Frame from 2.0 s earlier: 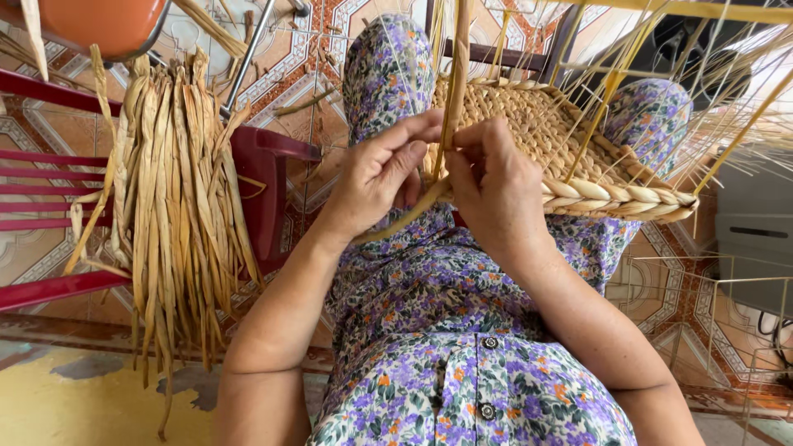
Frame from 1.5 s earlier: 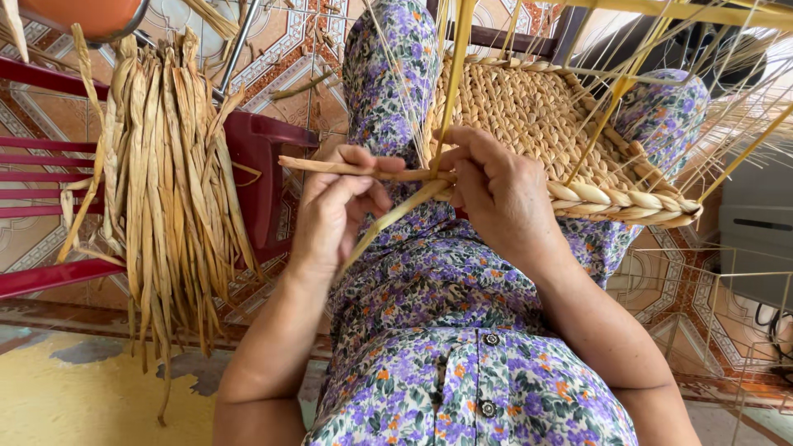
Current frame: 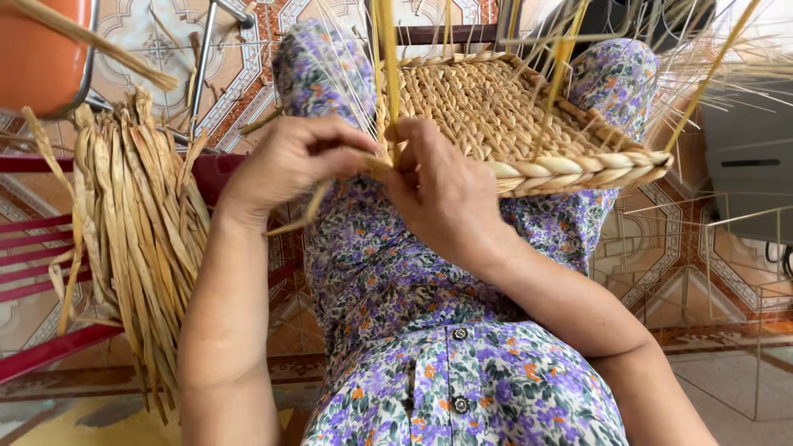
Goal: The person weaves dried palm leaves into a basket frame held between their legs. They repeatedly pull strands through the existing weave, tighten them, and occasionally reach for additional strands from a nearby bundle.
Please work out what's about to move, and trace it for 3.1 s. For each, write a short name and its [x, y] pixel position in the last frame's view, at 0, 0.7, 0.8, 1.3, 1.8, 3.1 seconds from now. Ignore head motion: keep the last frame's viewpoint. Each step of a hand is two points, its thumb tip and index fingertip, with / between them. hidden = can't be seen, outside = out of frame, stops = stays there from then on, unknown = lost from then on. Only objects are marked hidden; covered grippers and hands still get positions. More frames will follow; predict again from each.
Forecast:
woven basket with yellow wire frame: [508, 105] [423, 99] [422, 105] [455, 67] [451, 74] [438, 70]
short tan palm leaf strand: [369, 161] [540, 71] [543, 94] [550, 150] [631, 103] [554, 128]
short pale palm leaf strand: [310, 208] [552, 170] [549, 178] [555, 168] [583, 162] [570, 131]
left hand: [360, 162]/[368, 150] [257, 123]/[254, 106] [264, 137]/[253, 113] [318, 103]/[298, 78] [577, 155]/[572, 138] [539, 139]/[540, 118]
right hand: [388, 170]/[398, 132] [607, 124]/[608, 89] [592, 132]/[595, 99] [589, 139]/[603, 118] [603, 134]/[605, 124] [574, 137]/[578, 117]

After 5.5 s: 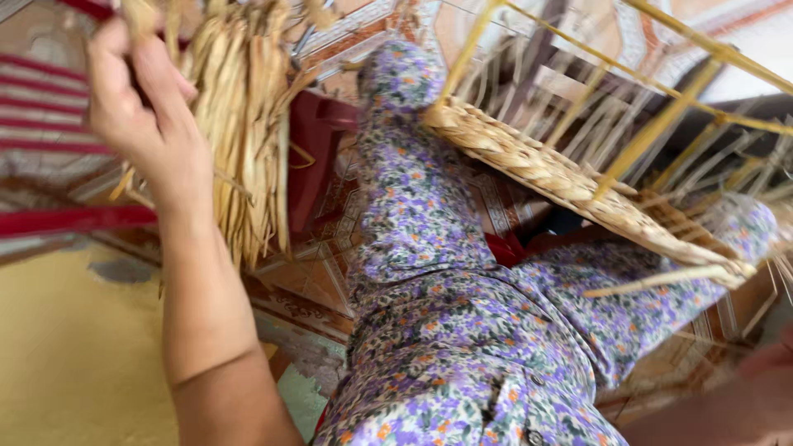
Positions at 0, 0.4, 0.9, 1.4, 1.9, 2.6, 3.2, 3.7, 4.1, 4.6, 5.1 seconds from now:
woven basket with yellow wire frame: [601, 155] [601, 155] [601, 155] [561, 168] [554, 164] [561, 157] [539, 160] [545, 164] [555, 169] [567, 160] [553, 164]
short pale palm leaf strand: [657, 281] [657, 281] [657, 281] [637, 270] [633, 275] [642, 232] [616, 205] [577, 247] hidden hidden hidden
long tapered tan palm leaf strand: [143, 25] [478, 245] [478, 246] [435, 220] [439, 189] [390, 201] [392, 243] [480, 265] [575, 243] [409, 159] [508, 77]
left hand: [160, 44]/[168, 35] [495, 261]/[508, 234] [615, 302]/[632, 289] [641, 269]/[641, 255] [634, 258]/[634, 246] [660, 237]/[665, 219] [640, 282]/[655, 263] [558, 214]/[565, 196] [584, 257]/[601, 234] [628, 249]/[631, 226] [642, 224]/[636, 217]

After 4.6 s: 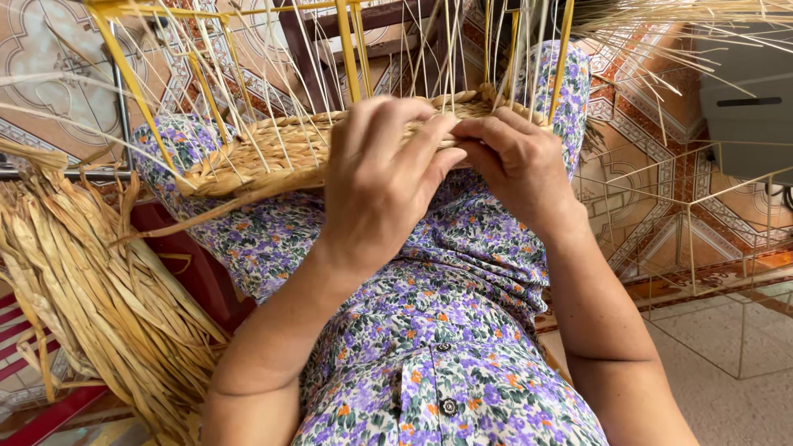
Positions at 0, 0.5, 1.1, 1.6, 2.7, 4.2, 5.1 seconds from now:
woven basket with yellow wire frame: [347, 118] [352, 124] [364, 123] [363, 123] [363, 117] [388, 85] [379, 76]
long tapered tan palm leaf strand: [254, 198] [288, 65] [296, 198] [310, 266] [443, 120] [370, 218] [370, 218]
left hand: [457, 158]/[440, 138] [469, 122]/[467, 117] [431, 165]/[429, 144] [447, 178]/[442, 160] [425, 136]/[435, 127] [92, 232]/[83, 237] [41, 266]/[35, 261]
right hand: [457, 143]/[464, 126] [486, 126]/[489, 118] [458, 155]/[456, 142] [465, 158]/[469, 152] [457, 135]/[459, 130] [612, 84]/[596, 81] [590, 84]/[577, 84]

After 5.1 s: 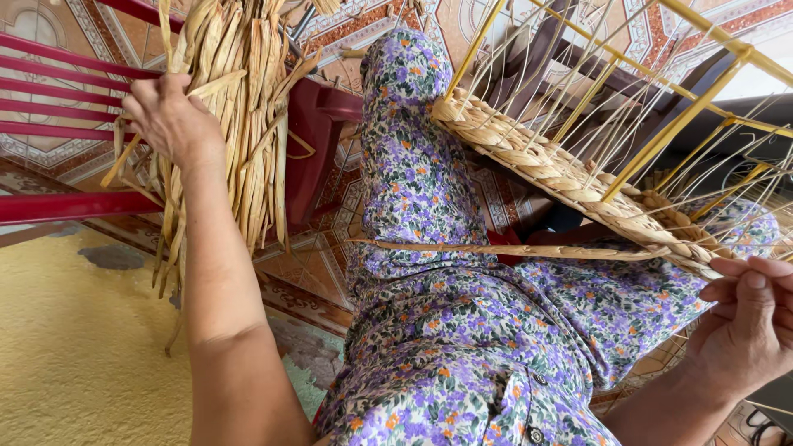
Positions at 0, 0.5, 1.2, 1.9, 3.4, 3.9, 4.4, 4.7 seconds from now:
woven basket with yellow wire frame: [607, 155] [610, 160] [600, 170] [576, 180] [586, 184] [564, 173] [573, 183] [574, 183]
long tapered tan palm leaf strand: [520, 250] [520, 250] [520, 250] [598, 263] [475, 86] [754, 218] [421, 92] [419, 93]
long flat yellow palm leaf strand: hidden [236, 60] [171, 195] [461, 195] [397, 191] [420, 216] [411, 226] [434, 208]
left hand: [192, 86]/[192, 80] [252, 49]/[243, 48] [154, 44]/[148, 21] [622, 251]/[621, 243] [626, 237]/[626, 212] [625, 220]/[603, 220] [561, 214]/[570, 197] [567, 238]/[589, 226]
right hand: [759, 278]/[750, 271] [754, 282]/[747, 276] [749, 283]/[743, 284] [635, 266]/[649, 271] [605, 228]/[617, 223] [632, 229]/[630, 228] [610, 229]/[613, 231] [660, 229]/[659, 228]

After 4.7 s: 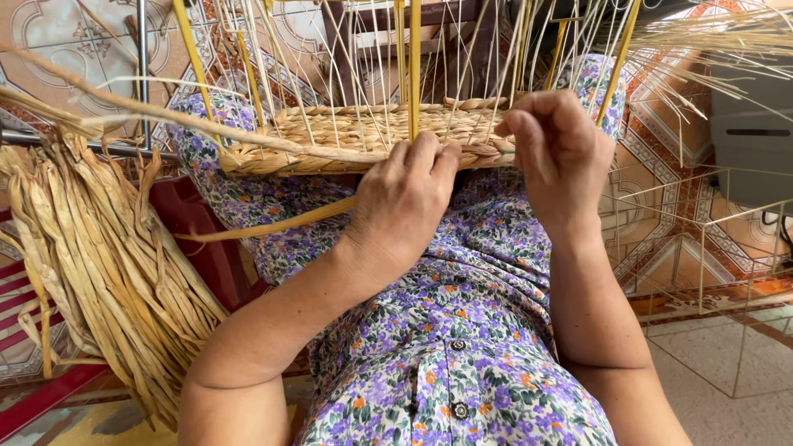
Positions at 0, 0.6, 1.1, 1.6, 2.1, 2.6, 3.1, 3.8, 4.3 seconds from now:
woven basket with yellow wire frame: [409, 118] [408, 109] [408, 107] [413, 115] [413, 119] [417, 118] [416, 114] [423, 115] [425, 126]
long tapered tan palm leaf strand: [211, 128] [203, 93] [226, 132] [260, 149] [361, 234] [269, 249] [285, 41] [458, 43] [278, 209]
long flat yellow palm leaf strand: [297, 221] [295, 98] [273, 179] [229, 102] [336, 227] [284, 183] [272, 189] [290, 210] [346, 206]
left hand: [440, 170]/[448, 147] [438, 133]/[441, 135] [443, 119]/[452, 111] [418, 147]/[406, 127] [278, 303]/[258, 265] [416, 182]/[437, 141] [426, 143]/[426, 101] [419, 115]/[408, 91] [301, 210]/[295, 207]
right hand: [504, 112]/[501, 112] [460, 139]/[467, 133] [449, 130]/[450, 128] [452, 146]/[443, 136] [454, 131]/[463, 128] [503, 114]/[500, 107] [446, 131]/[452, 114] [436, 137]/[431, 134] [513, 176]/[548, 137]

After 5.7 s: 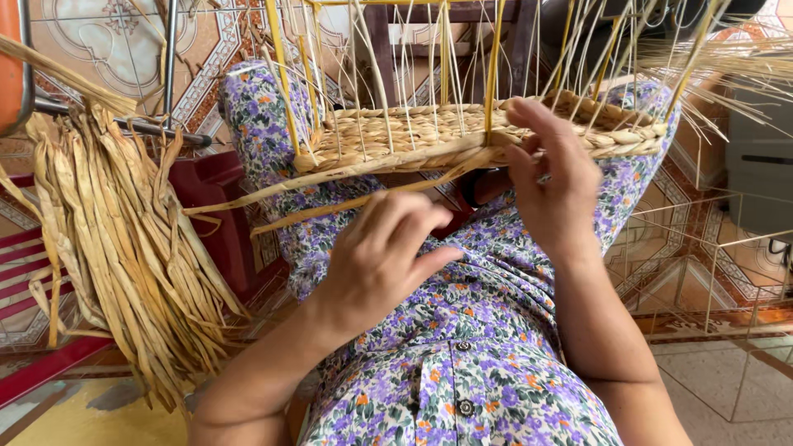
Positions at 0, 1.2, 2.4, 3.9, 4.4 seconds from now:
woven basket with yellow wire frame: [477, 118] [485, 110] [475, 111] [473, 107] [477, 99]
long tapered tan palm leaf strand: [322, 177] [288, 181] [419, 148] [292, 167] [262, 144]
long flat yellow palm leaf strand: [359, 202] [354, 80] [257, 211] [277, 210] [283, 87]
left hand: [462, 259]/[441, 221] [471, 111]/[465, 111] [422, 155]/[412, 131] [395, 171]/[404, 150] [418, 134]/[409, 134]
right hand: [514, 143]/[523, 104] [483, 136]/[485, 125] [443, 154]/[444, 137] [464, 119]/[460, 114] [422, 139]/[425, 121]

